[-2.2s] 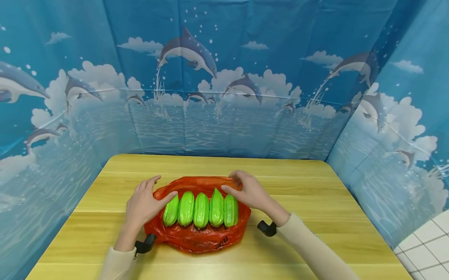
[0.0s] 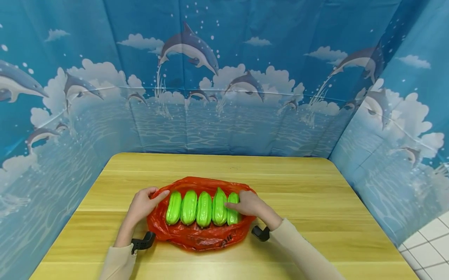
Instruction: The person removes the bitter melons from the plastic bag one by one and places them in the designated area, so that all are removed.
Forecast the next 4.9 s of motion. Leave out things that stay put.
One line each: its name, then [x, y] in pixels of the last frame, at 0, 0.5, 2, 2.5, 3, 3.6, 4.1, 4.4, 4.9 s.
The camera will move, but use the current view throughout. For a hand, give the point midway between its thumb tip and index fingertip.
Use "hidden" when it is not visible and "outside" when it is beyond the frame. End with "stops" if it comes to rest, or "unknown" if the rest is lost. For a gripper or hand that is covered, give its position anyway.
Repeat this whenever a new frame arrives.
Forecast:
green bitter melon: [234, 209] [234, 209] [233, 205] [233, 203] [232, 202] [231, 200] [231, 199] [231, 198] [234, 194]
right hand: [239, 203] [239, 198] [239, 197] [239, 194] [238, 193] [237, 192] [236, 190] [237, 189] [239, 185]

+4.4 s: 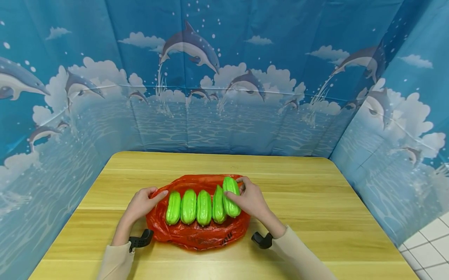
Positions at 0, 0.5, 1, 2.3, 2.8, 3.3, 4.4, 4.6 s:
green bitter melon: [232, 197] [235, 193] [239, 191] [251, 187] [256, 185] [259, 186] [268, 187] [268, 187]
right hand: [237, 188] [239, 184] [244, 181] [257, 178] [262, 176] [266, 176] [273, 177] [274, 178]

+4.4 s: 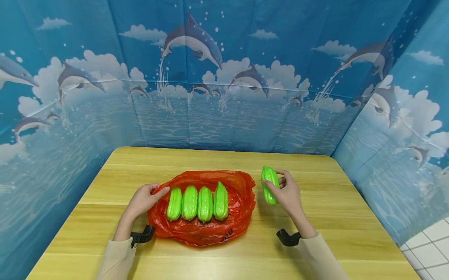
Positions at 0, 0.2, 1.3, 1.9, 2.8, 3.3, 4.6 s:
green bitter melon: [270, 185] [271, 186] [273, 191] [271, 194] [270, 198] stops
right hand: [276, 176] [277, 176] [278, 182] [277, 185] [275, 189] stops

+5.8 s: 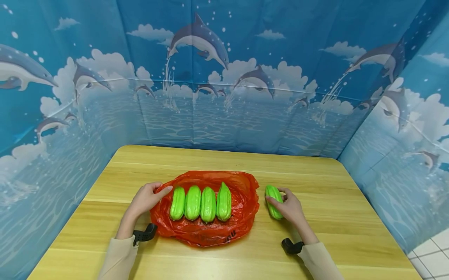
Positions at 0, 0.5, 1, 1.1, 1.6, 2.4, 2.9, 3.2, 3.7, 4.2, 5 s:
right hand: [279, 193] [280, 194] [280, 194] [279, 195] [278, 195] [278, 195] [279, 193] [280, 191] [280, 185] [274, 180] [260, 176]

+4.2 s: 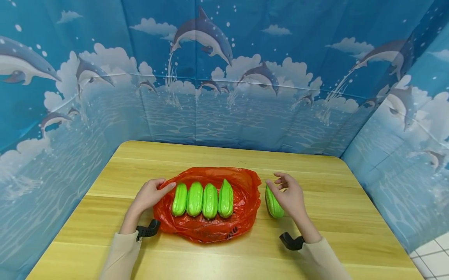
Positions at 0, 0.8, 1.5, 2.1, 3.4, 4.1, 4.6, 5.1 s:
right hand: [277, 178] [262, 174] [242, 176] [237, 183] [233, 188] [231, 191] [231, 188] [232, 187]

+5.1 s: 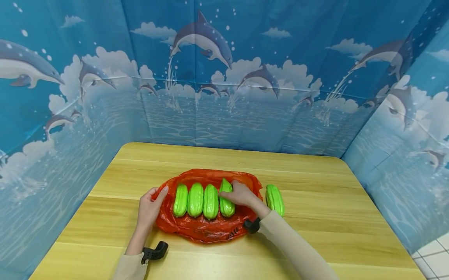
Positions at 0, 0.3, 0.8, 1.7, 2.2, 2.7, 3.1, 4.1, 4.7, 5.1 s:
green bitter melon with pointed tip: [227, 198] [227, 198] [226, 197] [226, 197] [226, 196] [226, 196] [226, 195] [227, 192] [230, 190] [232, 188]
right hand: [232, 188] [232, 190] [232, 188] [232, 189] [231, 188] [231, 188] [231, 188] [233, 183] [234, 180] [237, 178]

